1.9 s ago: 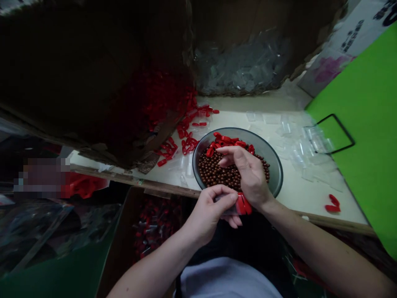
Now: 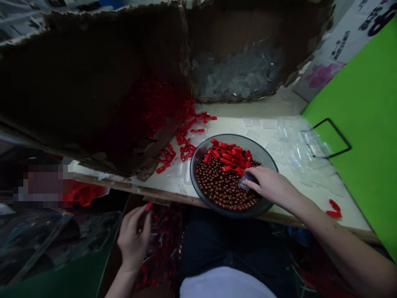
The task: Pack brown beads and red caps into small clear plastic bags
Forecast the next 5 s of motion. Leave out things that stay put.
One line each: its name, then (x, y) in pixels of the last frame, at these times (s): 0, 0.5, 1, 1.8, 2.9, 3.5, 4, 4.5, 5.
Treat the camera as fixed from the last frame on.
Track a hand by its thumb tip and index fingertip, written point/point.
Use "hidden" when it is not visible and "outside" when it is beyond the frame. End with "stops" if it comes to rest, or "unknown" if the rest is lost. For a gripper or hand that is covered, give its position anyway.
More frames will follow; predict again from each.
small clear plastic container: (246, 180) (243, 181) (241, 179) (239, 175) (231, 184) (221, 170) (224, 169) (226, 174) (225, 177)
left hand: (150, 217)/(147, 208) (155, 211)/(153, 205) (207, 184)/(212, 178) (219, 178)/(229, 172) (231, 197)/(233, 176) (221, 173)/(219, 163) (222, 177)/(222, 161) (229, 175)/(231, 167) (228, 176)/(231, 167)
right hand: (246, 180)/(246, 175) (240, 186)/(242, 180) (244, 181)/(239, 183) (236, 184)/(235, 176) (250, 186)/(248, 181) (234, 168)/(233, 164) (233, 164)/(229, 162) (238, 166)/(229, 163) (234, 171)/(228, 162)

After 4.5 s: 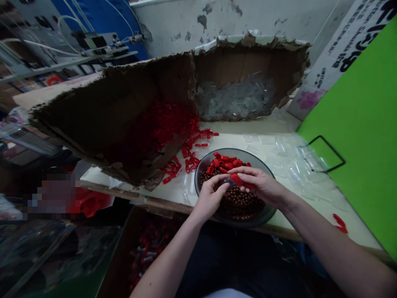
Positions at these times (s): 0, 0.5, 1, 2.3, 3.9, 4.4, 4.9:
small clear plastic container: (228, 183) (226, 185) (227, 188) (240, 204) hidden hidden hidden
red flip cap: (237, 179) (231, 176) (230, 180) (250, 202) hidden hidden hidden
small clear plastic container: hidden hidden hidden hidden hidden (267, 169) (253, 174)
left hand: (230, 184)/(232, 177) (229, 184)/(232, 177) (230, 187)/(233, 177) (247, 189)/(241, 207) (151, 216)/(143, 212) (215, 175)/(215, 165) (213, 177)/(218, 167)
right hand: (238, 175)/(230, 173) (234, 179)/(229, 172) (233, 183)/(228, 176) (248, 161)/(225, 166) (278, 174)/(275, 168) (270, 169)/(266, 163) (232, 192)/(229, 191)

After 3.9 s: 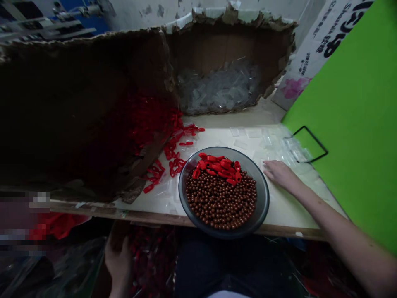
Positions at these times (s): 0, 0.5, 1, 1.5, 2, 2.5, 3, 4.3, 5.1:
small clear plastic container: hidden (256, 172) (241, 179) (225, 187) (223, 184) (220, 188) (213, 184) (230, 195) (211, 188)
left hand: (131, 235)/(122, 231) (199, 185)/(199, 172) (197, 185)/(203, 173) (200, 185)/(203, 175) (225, 195)/(223, 180) (223, 200)/(219, 183) (219, 196)/(216, 185) (234, 210)/(231, 192) (216, 202)/(212, 188)
right hand: (265, 169)/(262, 163) (259, 173)/(254, 165) (220, 197)/(217, 196) (224, 196)/(225, 186) (233, 187)/(226, 174) (230, 184)/(227, 178) (225, 184)/(225, 180) (235, 182)/(229, 172) (229, 188)/(230, 186)

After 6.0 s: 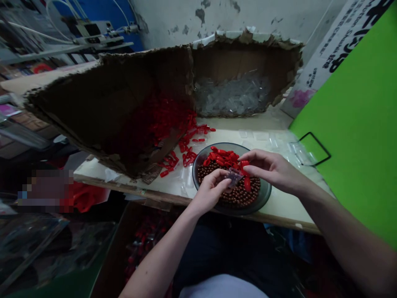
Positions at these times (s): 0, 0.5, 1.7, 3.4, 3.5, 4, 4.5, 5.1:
red flip cap: (246, 172) (238, 171) (244, 175) hidden hidden hidden hidden hidden
small clear plastic container: hidden hidden hidden hidden (265, 173) (248, 174) (230, 176) (230, 171)
left hand: (233, 180)/(234, 178) (232, 180)/(236, 176) (240, 179)/(241, 179) (150, 201)/(140, 195) (167, 187)/(159, 178) (209, 179)/(217, 169) (210, 176)/(219, 167) (226, 173)/(228, 167)
right hand: (245, 168)/(240, 162) (240, 175)/(234, 168) (266, 143)/(245, 142) unknown

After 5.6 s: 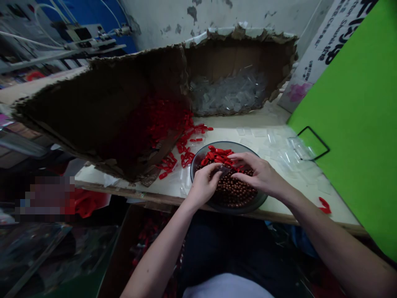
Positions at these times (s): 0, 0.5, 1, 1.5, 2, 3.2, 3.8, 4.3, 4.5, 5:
small clear plastic container: (224, 171) (223, 172) (226, 173) (224, 173) (216, 171) (230, 176) (227, 175) (226, 176) (226, 176) (223, 183)
red flip cap: hidden hidden hidden hidden hidden (243, 168) (234, 169) (233, 171) (233, 171) (229, 179)
left hand: (222, 173)/(225, 167) (222, 175)/(224, 167) (228, 183)/(230, 167) (225, 184)/(227, 167) (219, 173)/(219, 165) (232, 177)/(232, 170) (229, 176)/(232, 169) (226, 177)/(230, 170) (225, 177)/(230, 170) (226, 181)/(229, 176)
right hand: (236, 174)/(229, 159) (240, 171)/(234, 159) (236, 173)/(227, 165) (239, 177)/(236, 175) (248, 165)/(244, 164) (243, 163)/(237, 158) (238, 176)/(228, 163) (236, 179)/(227, 166) (235, 179)/(227, 166) (231, 185)/(224, 172)

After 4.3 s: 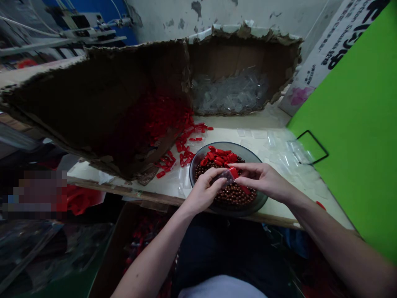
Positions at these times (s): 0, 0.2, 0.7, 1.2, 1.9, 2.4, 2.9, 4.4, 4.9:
small clear plastic container: (227, 177) (227, 178) (223, 184) (222, 176) (233, 194) (193, 187) hidden hidden hidden
red flip cap: (234, 173) (234, 173) (229, 180) (227, 168) (241, 194) (201, 186) hidden hidden hidden
small clear plastic container: hidden hidden hidden hidden hidden hidden (261, 158) hidden (223, 177)
left hand: (226, 179)/(231, 171) (226, 179)/(230, 171) (226, 183)/(229, 177) (226, 171)/(226, 169) (236, 179)/(232, 196) (190, 178)/(195, 186) (146, 210)/(143, 208) (206, 175)/(214, 166) (205, 177)/(214, 167)
right hand: (237, 181)/(228, 167) (236, 181)/(227, 167) (231, 187)/(224, 173) (240, 173)/(239, 155) (246, 154)/(226, 147) (266, 138)/(256, 137) (256, 156)/(261, 157) (235, 181)/(238, 181) (226, 180)/(221, 177)

